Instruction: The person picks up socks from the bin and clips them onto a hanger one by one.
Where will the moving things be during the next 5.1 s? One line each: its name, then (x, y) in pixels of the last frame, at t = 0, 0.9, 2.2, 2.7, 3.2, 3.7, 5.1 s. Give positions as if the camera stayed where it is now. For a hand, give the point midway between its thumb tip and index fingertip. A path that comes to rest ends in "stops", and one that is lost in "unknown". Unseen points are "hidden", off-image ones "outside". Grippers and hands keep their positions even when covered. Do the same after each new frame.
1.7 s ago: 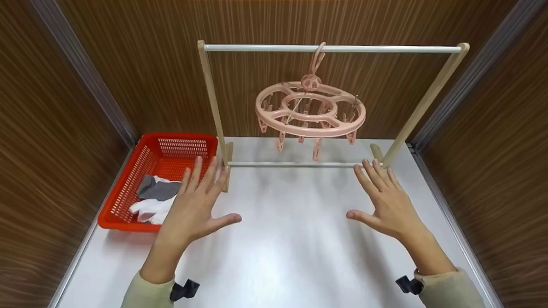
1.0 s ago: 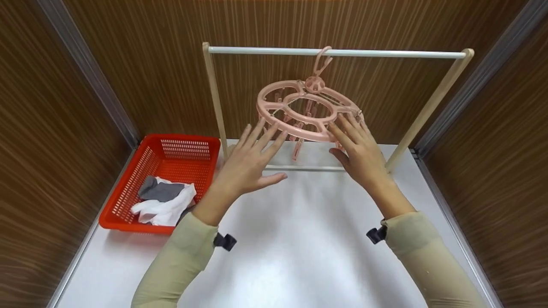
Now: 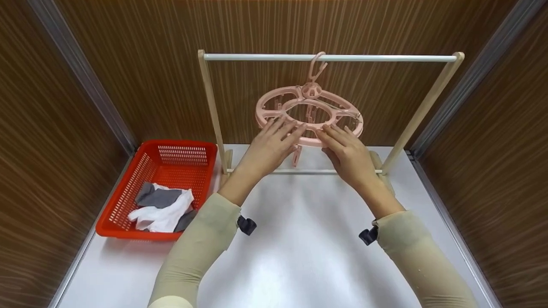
left hand: (305, 136) (299, 136) (314, 140) (309, 141) (305, 142) (304, 142) (279, 137)
right hand: (325, 138) (342, 138) (322, 144) (330, 145) (325, 163) (312, 156) (308, 159)

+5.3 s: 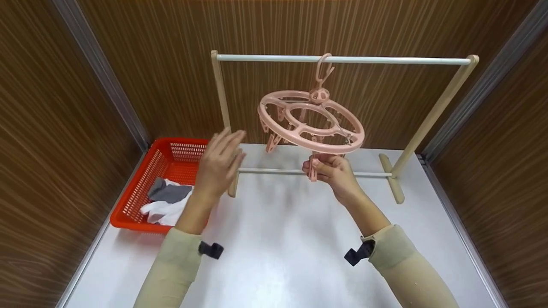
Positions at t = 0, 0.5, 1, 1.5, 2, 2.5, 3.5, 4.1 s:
white sock: (174, 212) (174, 212) (190, 198) (192, 200) (188, 190) (198, 178) (270, 185) (292, 189)
left hand: (249, 141) (199, 173) (200, 198) (195, 196) (185, 181) (203, 161) (273, 179) (295, 185)

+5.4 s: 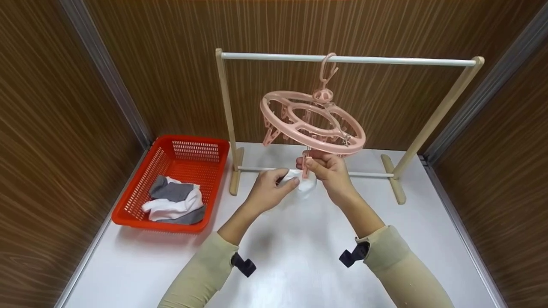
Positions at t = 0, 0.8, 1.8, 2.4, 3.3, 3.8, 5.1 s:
left hand: (300, 179) (308, 142) (311, 143) (310, 143) (312, 144) (320, 148) (314, 151)
right hand: (309, 156) (309, 157) (310, 161) (352, 160) (358, 142) (349, 147) (331, 170)

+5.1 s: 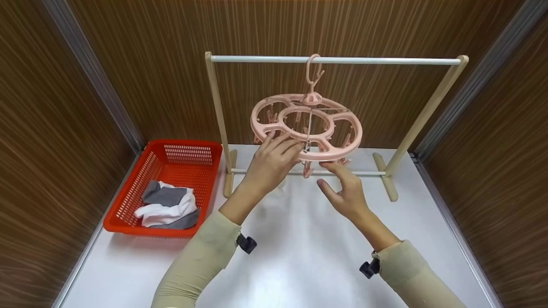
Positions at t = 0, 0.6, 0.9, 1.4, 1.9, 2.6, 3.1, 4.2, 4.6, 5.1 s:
white sock: (176, 210) (176, 210) (176, 210) (176, 210) (176, 210) (176, 210) (186, 202) (189, 201) (190, 200) (192, 206)
left hand: (306, 151) (305, 151) (306, 151) (307, 147) (260, 146) (188, 180) (192, 194) (199, 197) (199, 196) (199, 206)
right hand: (323, 170) (309, 166) (310, 171) (310, 170) (313, 168) stops

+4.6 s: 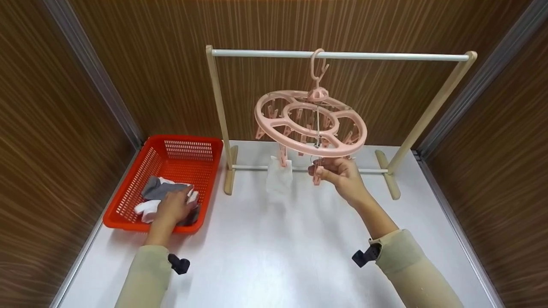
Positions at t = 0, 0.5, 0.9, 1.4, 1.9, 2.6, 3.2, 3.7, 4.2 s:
white sock: (192, 198) (193, 204) (190, 198) (187, 197) (196, 199) (198, 185) (227, 184) (251, 194) (269, 189)
left hand: (199, 192) (200, 202) (193, 190) (189, 174) (204, 182) (199, 167) (225, 157) (251, 171) (272, 170)

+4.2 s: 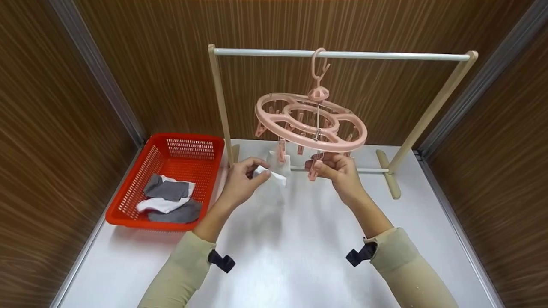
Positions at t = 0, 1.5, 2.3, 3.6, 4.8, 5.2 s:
white sock: (270, 187) (303, 195) (302, 195) (305, 192) stops
left hand: (273, 168) (309, 170) (310, 170) (318, 143) (311, 145) (309, 147)
right hand: (318, 161) (317, 156) (317, 158) (313, 164) (364, 142) (356, 143)

